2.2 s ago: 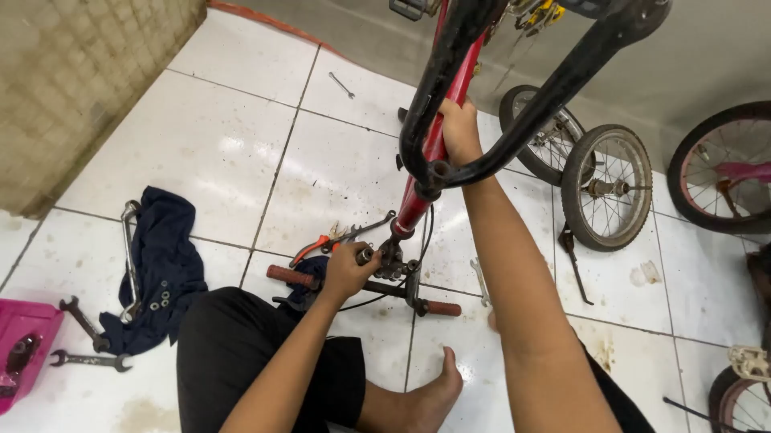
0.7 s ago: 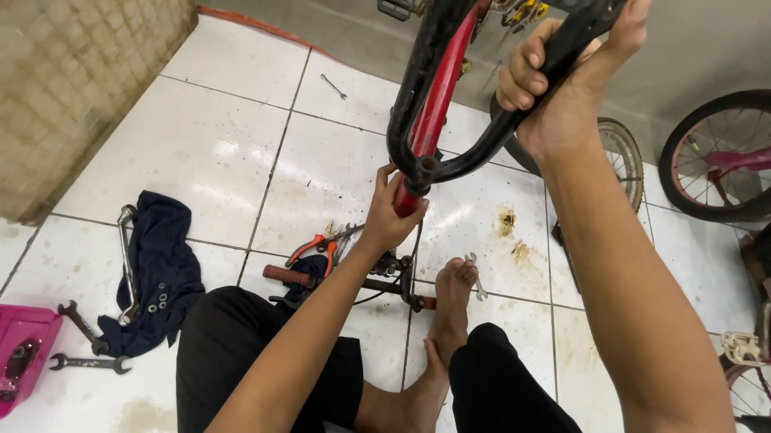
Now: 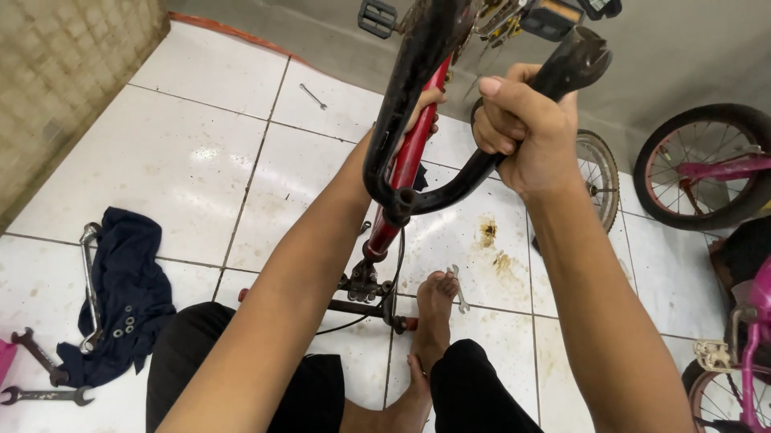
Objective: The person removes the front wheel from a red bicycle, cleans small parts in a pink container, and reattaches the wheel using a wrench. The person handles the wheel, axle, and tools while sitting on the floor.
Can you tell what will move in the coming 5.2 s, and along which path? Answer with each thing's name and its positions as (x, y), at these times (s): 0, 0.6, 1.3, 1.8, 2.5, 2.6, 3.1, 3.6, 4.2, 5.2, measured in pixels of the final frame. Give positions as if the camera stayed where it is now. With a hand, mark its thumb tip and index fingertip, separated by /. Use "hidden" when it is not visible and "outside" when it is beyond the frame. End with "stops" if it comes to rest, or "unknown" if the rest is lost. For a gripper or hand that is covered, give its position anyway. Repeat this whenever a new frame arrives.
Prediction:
red bicycle frame with black fork: (412, 144) (405, 167) (398, 155) (401, 148) (410, 149) (409, 150) (401, 156) (397, 155) (409, 153) (388, 131)
left hand: (440, 97)/(436, 103) (423, 95)/(423, 96) (421, 86)/(419, 87) (413, 90)/(424, 99) (405, 230)/(394, 196) (403, 231)/(396, 194) (404, 237)/(385, 196) (379, 268)/(365, 271) (381, 274)/(367, 275) (331, 269)/(324, 262)
right hand: (494, 85)/(526, 116) (508, 105)/(519, 97) (500, 104)/(510, 87) (494, 93)/(503, 86) (501, 90)/(502, 94) (501, 86)/(504, 96) (487, 98)/(500, 111) (475, 87)/(502, 108) (485, 83)/(510, 102) (420, 100)/(439, 92)

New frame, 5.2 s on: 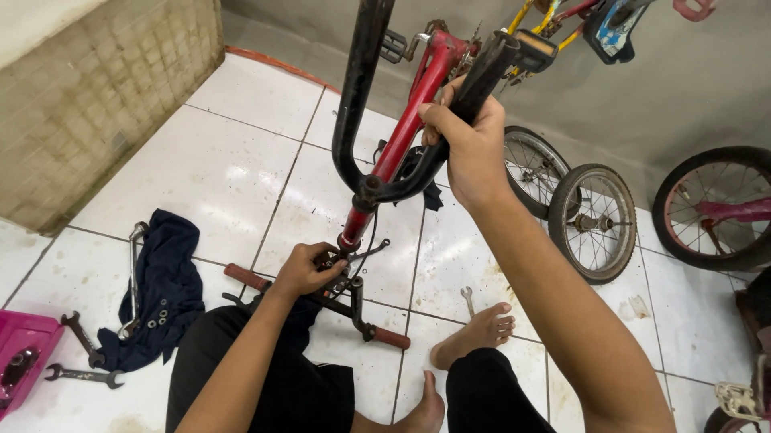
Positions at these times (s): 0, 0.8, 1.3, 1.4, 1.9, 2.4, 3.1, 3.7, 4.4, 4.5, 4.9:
red bicycle frame with black fork: (401, 138) (383, 155) (389, 162) (390, 166) (394, 164) (394, 158) (405, 147) (452, 102) stops
left hand: (343, 264)/(338, 258) (372, 219)/(360, 213) (370, 224)/(361, 223) (369, 226)/(360, 226) (370, 224)/(359, 227) (370, 207)/(361, 205) (348, 197)/(343, 193) (374, 262)/(360, 214) (496, 336)/(495, 311) (494, 332)/(494, 308) (488, 285)/(490, 271)
right hand: (427, 112)/(443, 106) (388, 114)/(396, 116) (398, 123)/(408, 124) (401, 120)/(411, 123) (403, 129)/(412, 132) (422, 108)/(432, 120) (419, 105)/(429, 124) (431, 283)/(432, 269) (525, 360)/(517, 340) (519, 355)/(512, 335) (501, 280)/(509, 270)

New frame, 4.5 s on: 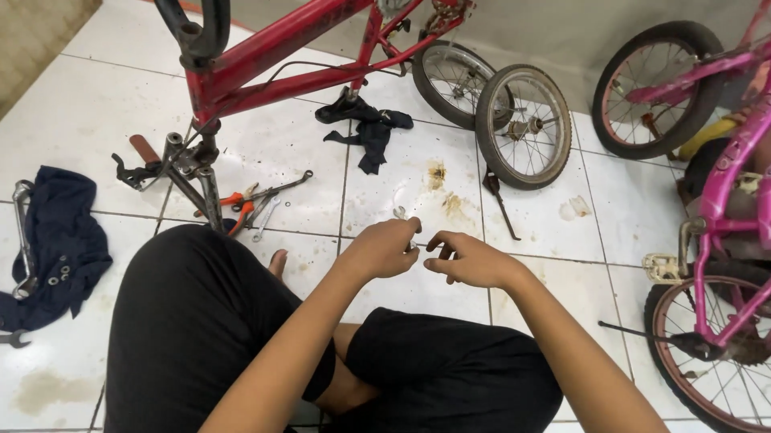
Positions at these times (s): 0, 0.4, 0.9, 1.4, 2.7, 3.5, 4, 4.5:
front wheel with dark tire: (459, 85) (459, 85) (459, 85) (459, 85) (474, 141) (468, 165) (519, 170) (533, 138)
rear wheel with sprocket and brownish tire: (523, 126) (523, 126) (527, 125) (457, 160) (376, 183) (367, 181) (398, 169) (434, 159)
black kickstand: (499, 201) (499, 201) hidden hidden (393, 247) (386, 241) (383, 229) (386, 224)
left hand: (410, 251)/(413, 232) (401, 209)/(406, 198) (395, 202)/(400, 196) (421, 163)/(387, 154) (313, 190)/(308, 187) (309, 185)/(302, 184) (343, 177)/(328, 168) (378, 172)/(355, 154)
right hand: (431, 266)/(431, 252) (430, 211)/(438, 201) (477, 162)/(494, 151) (420, 181)/(433, 194) (474, 193)/(480, 183) (474, 210)/(483, 217) (520, 195)/(519, 209) (534, 201)/(533, 214)

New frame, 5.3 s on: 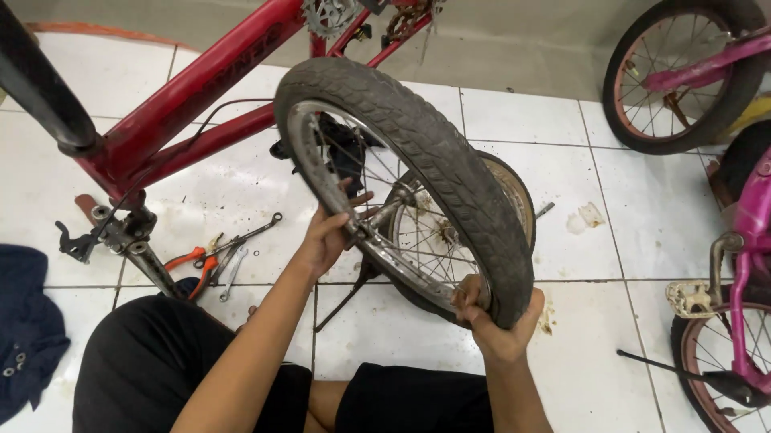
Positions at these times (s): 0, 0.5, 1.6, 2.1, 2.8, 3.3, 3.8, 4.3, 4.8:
front wheel with dark tire: (404, 195) (332, 213) (263, 218) (281, 246) (253, 279) (255, 278) (250, 273) (213, 284) outside
rear wheel with sprocket and brownish tire: (452, 235) (452, 235) (456, 232) (434, 241) (216, 398) stops
left hand: (347, 223)/(349, 178) (257, 236)/(246, 234) (199, 251)/(177, 258) (245, 264)/(231, 264) (261, 282)/(252, 262) (234, 300)/(225, 272) (244, 306)/(240, 280) (206, 317)/(199, 296) (59, 402)/(49, 339)
right hand: (473, 312)/(480, 282) (421, 258)/(413, 244) (389, 271)/(415, 235) (390, 261)/(410, 226) (330, 255)/(320, 221) (325, 237)/(307, 209) (331, 241)/(307, 208) (320, 231)/(309, 201) (12, 188)/outside

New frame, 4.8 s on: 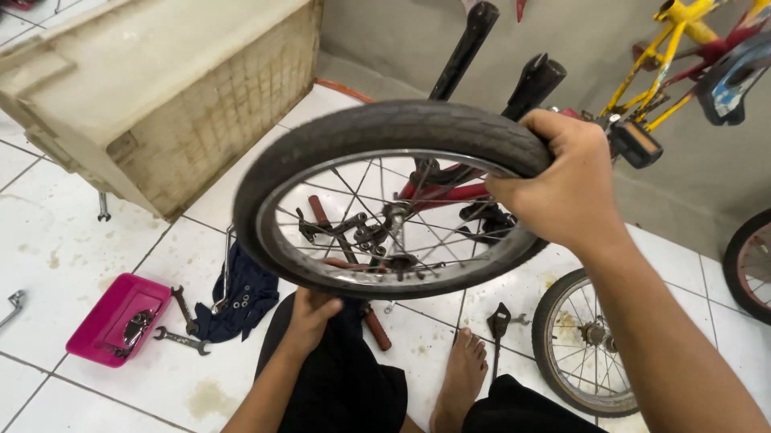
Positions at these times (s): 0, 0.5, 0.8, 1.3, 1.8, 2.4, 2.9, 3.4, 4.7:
red bicycle frame with black fork: (464, 186) (464, 186) (464, 186) (464, 186) (464, 186) (464, 186) (464, 186) (464, 186) (502, 213)
front wheel with dark tire: (395, 204) (298, 101) (338, 75) (474, 35) (488, 33) (510, 30) (509, 46) stops
left hand: (342, 309)/(343, 263) (210, 211)/(190, 196) (227, 189)/(213, 175) (336, 105)/(328, 81) (395, 64)/(385, 52) (437, 46)/(416, 43) (437, 57)/(423, 49) (420, 91)/(421, 66) (426, 102)/(382, 33)
right hand: (499, 178)/(509, 159) (435, 19)/outside outside outside (581, 10)/outside (595, 22)/outside (583, 42)/(627, 6) (622, 45)/outside (525, 157)/(582, 79)

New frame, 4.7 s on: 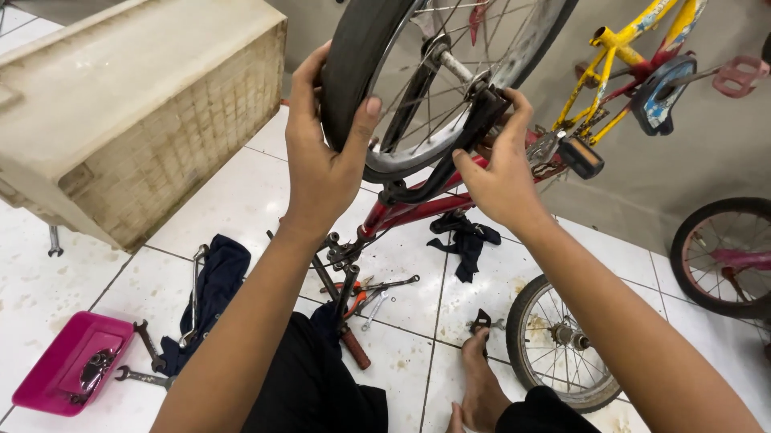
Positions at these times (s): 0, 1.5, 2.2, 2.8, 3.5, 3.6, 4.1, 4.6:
red bicycle frame with black fork: (446, 195) (432, 192) (429, 193) (425, 192) (421, 195) (420, 197) (479, 201) (479, 201)
front wheel with dark tire: (451, 63) (430, 60) stops
left hand: (376, 103)/(337, 48) (407, 221)/(332, 153) (390, 197)/(385, 195) (390, 196)/(386, 191) (400, 186)/(387, 179) (396, 193)/(388, 185) (363, 250)/(366, 228) (184, 339)/(189, 324)
right hand: (468, 155)/(506, 88) (450, 128)/(453, 119) (451, 136)/(451, 116) (453, 132)/(469, 111) (449, 128)/(469, 112) (451, 130)/(462, 118) (413, 188)/(408, 207) (251, 285)/(258, 298)

